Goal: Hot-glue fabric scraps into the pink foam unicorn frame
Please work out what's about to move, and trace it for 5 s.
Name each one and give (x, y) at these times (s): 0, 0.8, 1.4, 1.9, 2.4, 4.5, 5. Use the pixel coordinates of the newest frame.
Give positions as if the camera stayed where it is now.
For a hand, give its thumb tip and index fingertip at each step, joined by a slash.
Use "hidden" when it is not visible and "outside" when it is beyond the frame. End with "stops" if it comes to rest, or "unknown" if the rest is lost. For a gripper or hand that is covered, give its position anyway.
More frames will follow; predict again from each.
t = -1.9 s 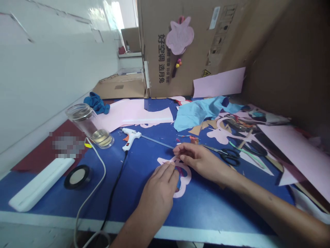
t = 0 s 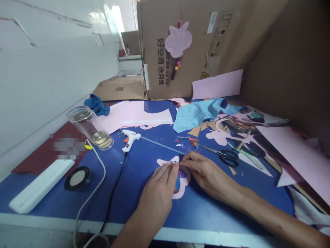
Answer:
white hot glue gun: (131, 138) (131, 138) (129, 137) (130, 140) (130, 136) (242, 108) (196, 157)
left hand: (165, 182)/(178, 165) (169, 182)/(178, 167) (173, 184)/(179, 171) (172, 184)/(179, 172) (174, 183)/(183, 170) (170, 183)/(180, 169) (167, 183)/(179, 168)
right hand: (187, 164)/(174, 169) (162, 146)/(154, 146) (121, 148)/(127, 148) (136, 144)/(135, 148) (122, 147)/(125, 141) (235, 120)/(203, 125) (197, 166)/(198, 173)

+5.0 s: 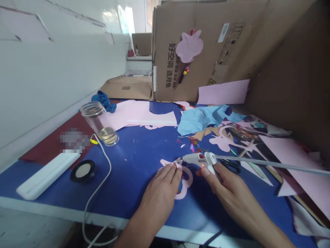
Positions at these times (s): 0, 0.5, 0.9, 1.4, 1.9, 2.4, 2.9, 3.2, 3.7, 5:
white hot glue gun: (201, 160) (198, 159) (196, 159) (196, 159) (197, 158) (200, 160) (200, 160) (199, 158) (198, 159) (197, 143)
right hand: (202, 168)/(201, 175) (199, 168)/(204, 178) (198, 168)/(199, 173) (198, 168)/(199, 174) (199, 168)/(197, 171) (201, 169)/(201, 174) (202, 170)/(202, 176) (200, 167)/(202, 175) (200, 167)/(202, 175) (188, 150)/(190, 152)

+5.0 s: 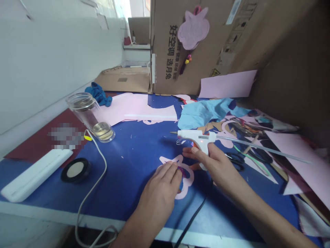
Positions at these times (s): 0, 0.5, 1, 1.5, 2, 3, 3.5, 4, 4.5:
white hot glue gun: (199, 139) (190, 141) (199, 141) (201, 141) (192, 140) (199, 139) (207, 139) (232, 155) (233, 157)
right hand: (189, 146)/(191, 149) (183, 148)/(185, 150) (187, 149)/(189, 151) (189, 151)/(190, 151) (184, 148)/(186, 149) (188, 147)/(189, 148) (194, 147)/(195, 148) (217, 162)/(214, 163) (219, 164)/(212, 163)

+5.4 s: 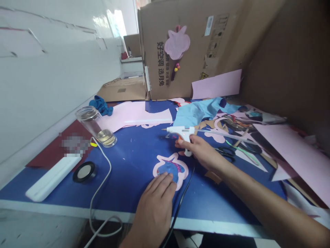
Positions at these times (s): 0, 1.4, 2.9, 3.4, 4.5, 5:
white hot glue gun: (184, 134) (193, 134) (198, 129) (198, 130) (193, 134) (192, 135)
pink foam unicorn frame with fabric scraps: (171, 171) (171, 171) (177, 172) (166, 167) stops
left hand: (166, 195)/(178, 185) (153, 162)/(154, 158) (169, 181)/(172, 173) (163, 172)/(160, 160) (167, 170)/(174, 164) (169, 175)/(177, 167)
right hand: (177, 142)/(178, 141) (185, 142)/(184, 144) (190, 138)/(189, 140) (189, 138)/(188, 141) (185, 143)/(185, 145) (184, 144)/(185, 145)

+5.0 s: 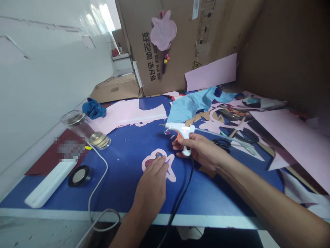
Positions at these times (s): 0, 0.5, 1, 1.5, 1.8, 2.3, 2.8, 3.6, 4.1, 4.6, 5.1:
white hot glue gun: (183, 131) (181, 131) (180, 132) (181, 131) (182, 131) (182, 132) (182, 132) (180, 132) (176, 134) (175, 135) (190, 136)
left hand: (162, 173)/(171, 164) (163, 174)/(172, 164) (163, 174)/(173, 165) (162, 176)/(172, 170) (163, 177)/(172, 171) (163, 179)/(172, 170) (162, 180)/(172, 169) stops
right hand: (176, 141)/(176, 141) (174, 141)/(174, 141) (174, 141)/(174, 141) (175, 141)/(175, 141) (174, 141)/(175, 141) (175, 141)/(175, 141) (176, 141)/(175, 142) (174, 141)/(174, 141) (169, 145)/(170, 145) (168, 146)/(170, 147) (182, 142)/(184, 150)

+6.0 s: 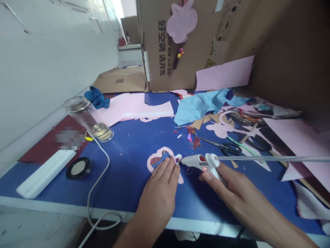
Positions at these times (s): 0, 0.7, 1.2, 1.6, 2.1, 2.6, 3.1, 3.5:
white hot glue gun: (204, 163) (204, 161) (204, 158) (202, 157) (199, 156) (203, 156) (200, 156) (203, 157)
right hand: (203, 173)/(199, 173) (203, 173)/(202, 174) (204, 169)/(202, 171) (200, 167)/(198, 168) (198, 166)/(197, 168) (202, 165)/(202, 170) stops

